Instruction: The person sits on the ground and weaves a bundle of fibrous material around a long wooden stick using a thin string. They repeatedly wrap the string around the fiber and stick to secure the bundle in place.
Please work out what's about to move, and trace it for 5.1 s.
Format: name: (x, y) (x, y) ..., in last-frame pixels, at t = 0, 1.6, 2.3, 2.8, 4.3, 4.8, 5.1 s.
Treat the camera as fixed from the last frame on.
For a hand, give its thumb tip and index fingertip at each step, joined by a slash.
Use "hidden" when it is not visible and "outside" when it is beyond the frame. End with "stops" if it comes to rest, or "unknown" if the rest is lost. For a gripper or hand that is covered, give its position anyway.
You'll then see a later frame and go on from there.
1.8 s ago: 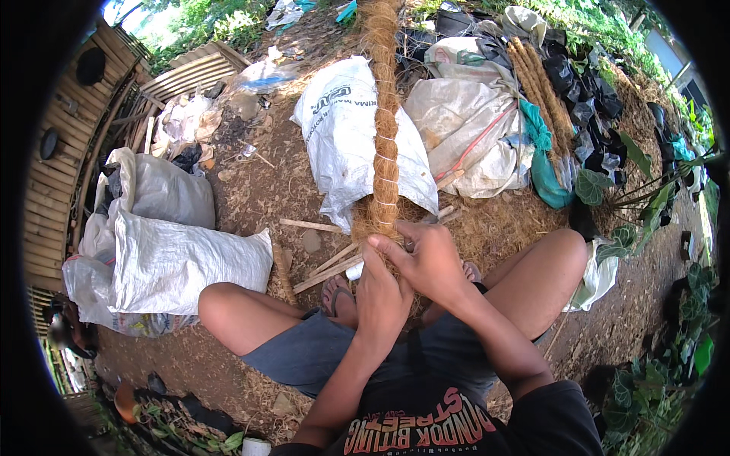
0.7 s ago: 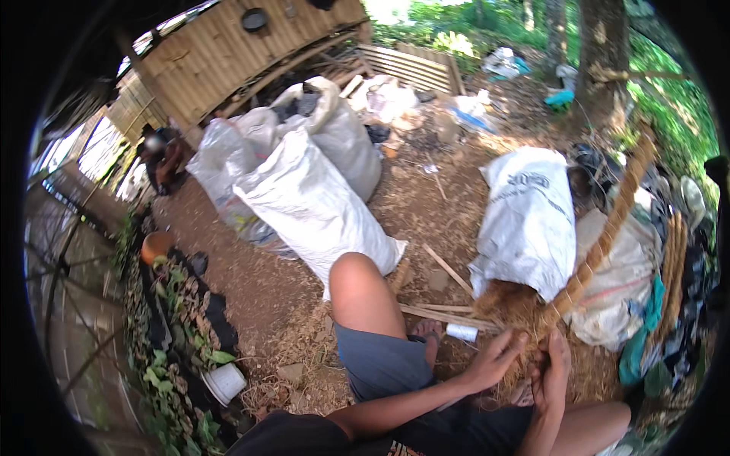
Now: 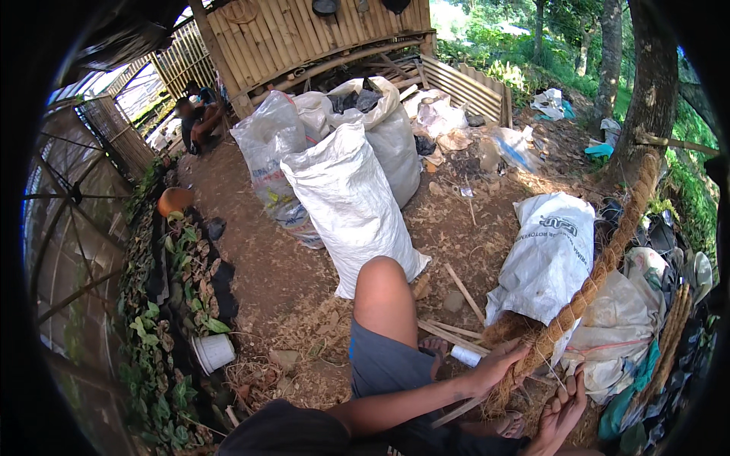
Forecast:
wooden stick wrapped in brown fiber: (593, 283) (618, 324) (622, 314) (620, 314) (570, 292) (577, 306) (589, 330)
thin white string: (552, 370) hidden hidden hidden (539, 368) (535, 367) (548, 373)
left hand: (526, 347)/(535, 352) (530, 374)/(542, 361) (526, 375)/(523, 371) (524, 399)/(528, 369) (518, 361)/(527, 343) (511, 375)/(527, 370) (524, 381)/(534, 371)
right hand: (589, 376)/(581, 362) (544, 383)/(547, 365) (540, 377)/(546, 366) (540, 377)/(551, 362) (559, 368)/(553, 358) (536, 380)/(531, 361) (544, 378)/(541, 367)

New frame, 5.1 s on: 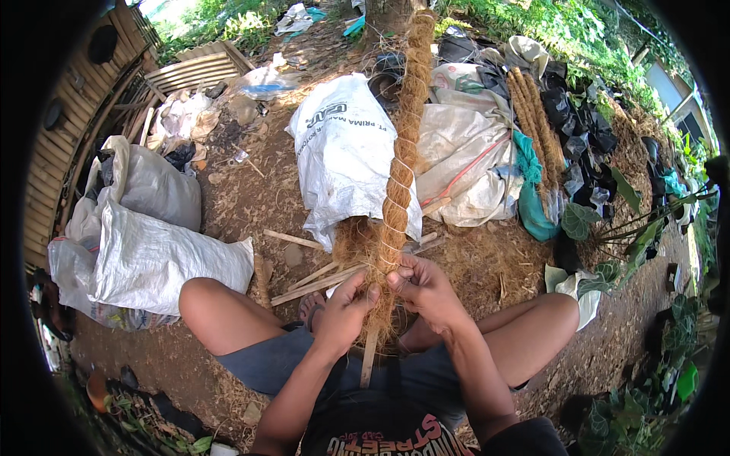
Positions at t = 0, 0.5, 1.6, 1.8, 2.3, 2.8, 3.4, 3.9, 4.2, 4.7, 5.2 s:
wooden stick wrapped in brown fiber: (399, 188) (358, 186) (343, 186) (315, 189) (384, 193) (374, 187) (365, 192) (359, 190) (362, 196) (347, 183) (379, 189)
thin white string: (389, 264) (366, 276) (367, 283) (347, 286) (380, 265) (372, 269) (388, 269) (379, 281) (381, 285) (388, 263) (387, 267)
left hand: (377, 288)/(381, 268) (342, 286)/(363, 277) (336, 277)/(363, 278) (320, 281)/(355, 281) (367, 274)/(371, 270) (373, 293)/(365, 277) (360, 284)/(373, 277) (346, 278)/(366, 284) (349, 275)/(370, 286) (348, 267)/(370, 269) (367, 266)/(380, 268)
right hand: (386, 274)/(377, 263) (398, 264)/(375, 253) (402, 270)/(385, 267) (371, 275)/(349, 267) (379, 278)/(373, 269) (370, 284)/(369, 273) (419, 263)/(407, 273) (415, 260)/(409, 279) (409, 264)/(398, 278) (421, 268)/(416, 264) (401, 263)/(401, 264)

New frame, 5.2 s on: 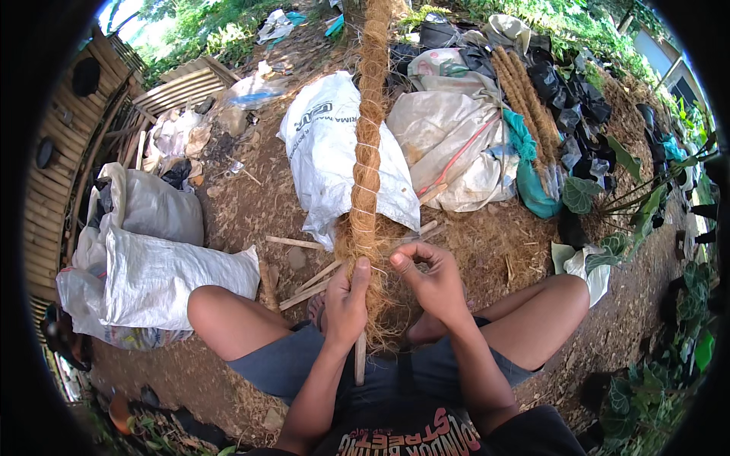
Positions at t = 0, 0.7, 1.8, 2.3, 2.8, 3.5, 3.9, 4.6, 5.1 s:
wooden stick wrapped in brown fiber: (366, 182) (348, 178) (326, 191) (348, 187) (371, 189) (360, 197) (349, 197) (324, 203) (367, 198)
thin white string: (382, 260) (364, 259) (367, 259) (351, 253) (368, 266) (359, 267) (350, 270) (370, 279) (371, 273)
left hand: (361, 261)/(376, 262) (345, 250)/(366, 252) (324, 246)/(347, 260) (333, 258)/(358, 270) (344, 269)/(372, 275) (334, 260)/(361, 269) (339, 285)/(349, 281) (321, 277)/(353, 294) (343, 280)/(365, 306)
right hand: (395, 254)/(396, 256) (382, 261)/(376, 254) (446, 252)/(436, 279) (357, 267)/(369, 260) (365, 286)/(377, 268) (355, 283)/(353, 275) (346, 286)/(350, 273) (401, 228)/(379, 231) (362, 294)/(358, 286)

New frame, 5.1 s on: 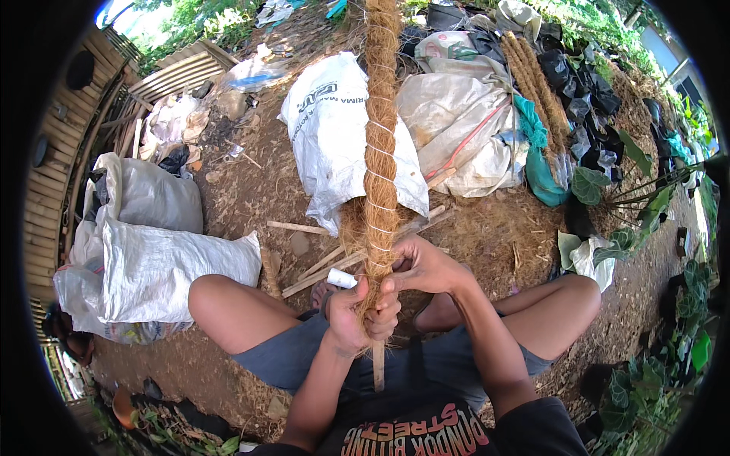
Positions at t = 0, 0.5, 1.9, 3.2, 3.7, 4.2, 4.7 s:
wooden stick wrapped in brown fiber: (380, 182) (382, 182) (374, 189) (359, 185) (394, 184) (398, 171) (410, 144)
thin white string: (384, 262) (382, 253) (380, 265) (386, 275) (398, 258) (403, 245) (396, 217)
left hand: (355, 270)/(378, 298) (364, 265)/(384, 264) (361, 276)/(382, 300) (354, 272)/(381, 286) (378, 280)/(394, 296) (376, 250)/(410, 264) (386, 243)/(378, 224)
right hand: (375, 285)/(369, 276) (379, 265)/(380, 268) (388, 288)/(395, 269) (418, 234)/(391, 239) (393, 273)/(380, 260) (401, 240)/(391, 242) (391, 223)/(385, 223)

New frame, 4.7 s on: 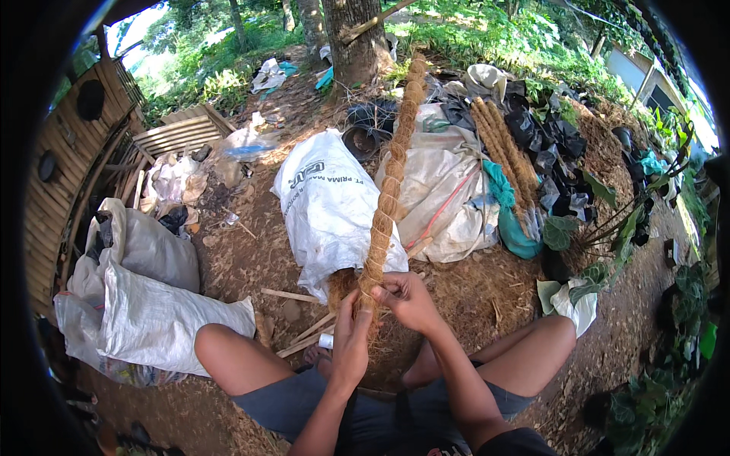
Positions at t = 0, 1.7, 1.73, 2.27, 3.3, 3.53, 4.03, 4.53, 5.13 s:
wooden stick wrapped in brown fiber: (383, 222) (347, 247) (347, 247) (344, 247) (274, 256) (281, 247) (264, 233) (276, 228) (274, 238)
thin white string: (374, 285) (361, 320) (360, 320) (361, 312) (320, 305) (330, 301) (316, 298) (312, 299) (305, 301)
left hand: (366, 306)/(360, 291) (336, 313)/(348, 322) (336, 313)/(348, 322) (340, 308)/(352, 316) (291, 301)/(301, 305) (297, 301)/(309, 305) (287, 306)/(287, 305) (294, 308)/(291, 307) (293, 303)/(296, 301)
right hand: (370, 290)/(365, 290) (377, 287)/(357, 281) (379, 286)/(358, 280) (377, 282)/(359, 278) (364, 284)/(365, 282) (368, 280)/(370, 277) (333, 280)/(334, 289) (303, 313)/(301, 308) (319, 291)/(321, 296)

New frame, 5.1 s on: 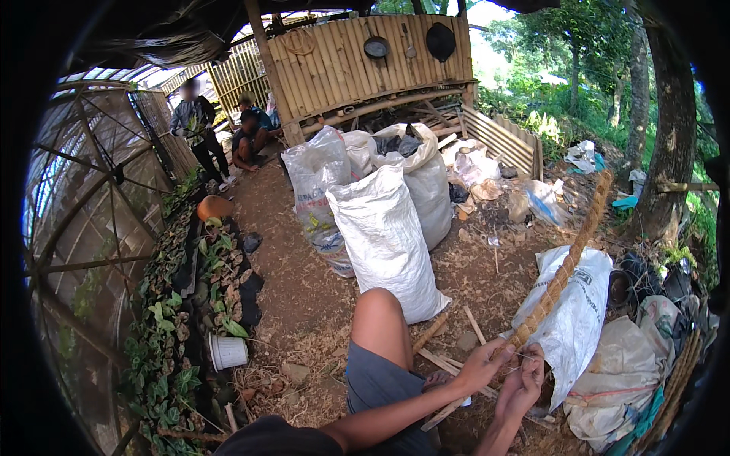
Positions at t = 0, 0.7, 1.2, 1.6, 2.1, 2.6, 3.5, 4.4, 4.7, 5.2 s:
wooden stick wrapped in brown fiber: (547, 300) (557, 311) (560, 328) (530, 339) (512, 314) (507, 303) (518, 314) (520, 307) (533, 318) (548, 325)
thin white string: (521, 355) hidden hidden (508, 375) (487, 377) hidden hidden hidden hidden hidden
clump of brown coconut fiber: hidden hidden hidden hidden (526, 376) (517, 382) (527, 401) outside outside (553, 448)
left hand: (513, 347)/(509, 347) (518, 357)/(519, 354) (509, 383)/(514, 380) (499, 366)/(505, 370) (483, 358)/(488, 362) (477, 361)/(480, 366) (491, 363)/(495, 365) (490, 357)/(489, 361) (500, 364)/(498, 369) (506, 381)/(504, 384)
right hand: (534, 359)/(532, 363) (526, 358)/(520, 350) (511, 381)/(507, 377) (532, 368)/(526, 356) (514, 389)/(504, 386) (509, 377)/(513, 360) (538, 407)/(542, 408) outside outside (528, 453)/(549, 443)

